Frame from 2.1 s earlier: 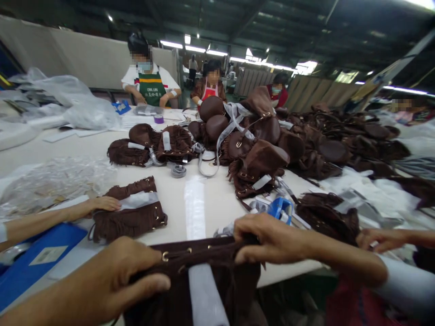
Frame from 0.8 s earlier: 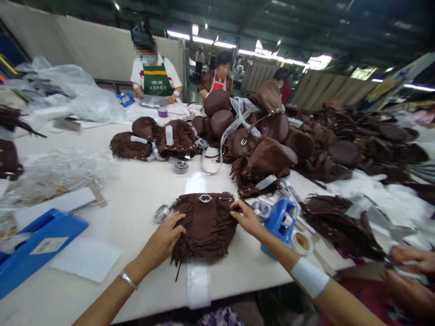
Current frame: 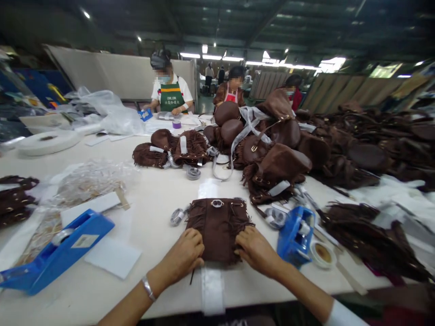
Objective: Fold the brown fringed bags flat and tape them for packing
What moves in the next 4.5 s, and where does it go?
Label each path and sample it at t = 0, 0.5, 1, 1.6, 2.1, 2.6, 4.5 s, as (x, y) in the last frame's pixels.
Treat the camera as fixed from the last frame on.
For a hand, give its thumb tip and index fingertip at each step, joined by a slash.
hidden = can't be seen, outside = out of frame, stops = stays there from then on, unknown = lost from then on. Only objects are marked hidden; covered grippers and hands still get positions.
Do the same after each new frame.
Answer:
brown fringed bag: (217, 231) (223, 235) (220, 224) (219, 217) (218, 224) (210, 206) (210, 206)
coiled strap in white wrap: (177, 217) (177, 217) (181, 213) (181, 205) stops
left hand: (210, 264)/(208, 260) (195, 236)/(191, 235) (199, 223)/(196, 221) (183, 233)/(180, 227) (216, 264)/(217, 256) unknown
right hand: (243, 254)/(244, 254) (243, 234)/(245, 231) (242, 223)/(242, 222) (239, 218)/(238, 216) (237, 224)/(239, 221) (239, 220)/(241, 205) (119, 187)/(117, 187)

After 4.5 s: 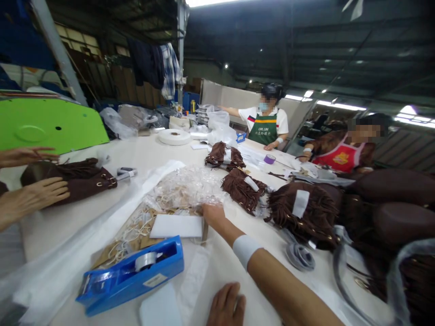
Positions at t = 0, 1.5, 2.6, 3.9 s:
hang tag with string: (200, 210) (319, 265) (293, 289) hidden
left hand: (236, 305)/(243, 300) outside (294, 279)/(284, 280) (285, 317)/(285, 315)
right hand: (201, 211)/(198, 208) (330, 271)/(323, 271) (298, 287)/(293, 283) (313, 323)/(309, 322)

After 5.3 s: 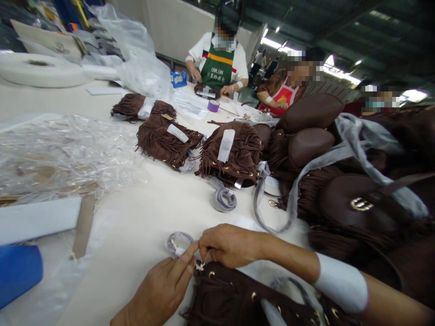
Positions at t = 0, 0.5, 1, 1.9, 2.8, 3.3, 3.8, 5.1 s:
left hand: (184, 271)/(193, 261) (185, 273)/(195, 262) (186, 272)/(196, 262) (185, 271)/(196, 260) (188, 260)/(198, 251) (185, 272)/(195, 266) (192, 267)/(195, 264) (190, 274)/(191, 281)
right hand: (216, 256)/(209, 263) (215, 261)/(214, 265) (212, 254)/(211, 257) (214, 258)/(206, 263) (206, 263)/(204, 261) (206, 262)/(204, 260) (209, 261)/(206, 259) (206, 270)/(201, 262)

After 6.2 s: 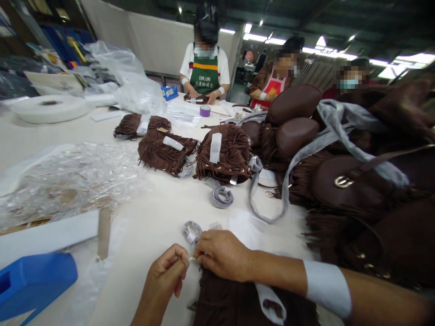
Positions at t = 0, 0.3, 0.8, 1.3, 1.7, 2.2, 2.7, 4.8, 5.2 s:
brown fringed bag: (248, 303) (248, 303) (248, 303) (248, 303) (248, 303) (248, 303) (248, 303) (248, 303) (240, 323)
hang tag with string: (215, 227) (214, 230) (212, 236) (209, 242) (207, 241) (210, 238) hidden outside outside
left hand: (188, 258)/(185, 266) (189, 251)/(186, 245) (198, 251)/(197, 256) (194, 255)/(194, 266) (186, 258)/(188, 272) (194, 251)/(196, 235) (198, 248)/(195, 239) unknown
right hand: (203, 260)/(196, 259) (200, 249)/(198, 251) (205, 247)/(201, 249) (214, 241)/(208, 234) (212, 248)/(209, 227) (213, 245)/(211, 234) (199, 252)/(190, 253) (273, 242)/(264, 227) outside/(314, 291)

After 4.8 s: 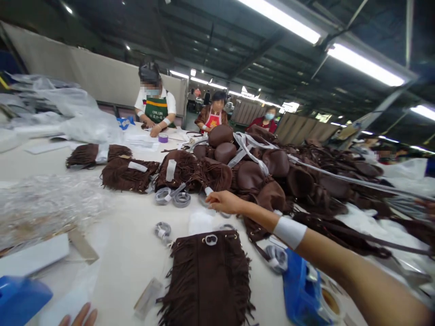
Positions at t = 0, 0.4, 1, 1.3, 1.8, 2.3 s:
brown fringed bag: (207, 281) (205, 279) (201, 281) (210, 281) (208, 259) (208, 259)
coiled strap in white wrap: (163, 231) (163, 231) (163, 231) (163, 231) (164, 232) (176, 228)
right hand: (209, 208)/(206, 203) (238, 240)/(233, 228) (228, 237)/(226, 233) (229, 236)/(226, 235) (178, 216)/(173, 210) (179, 217)/(170, 214)

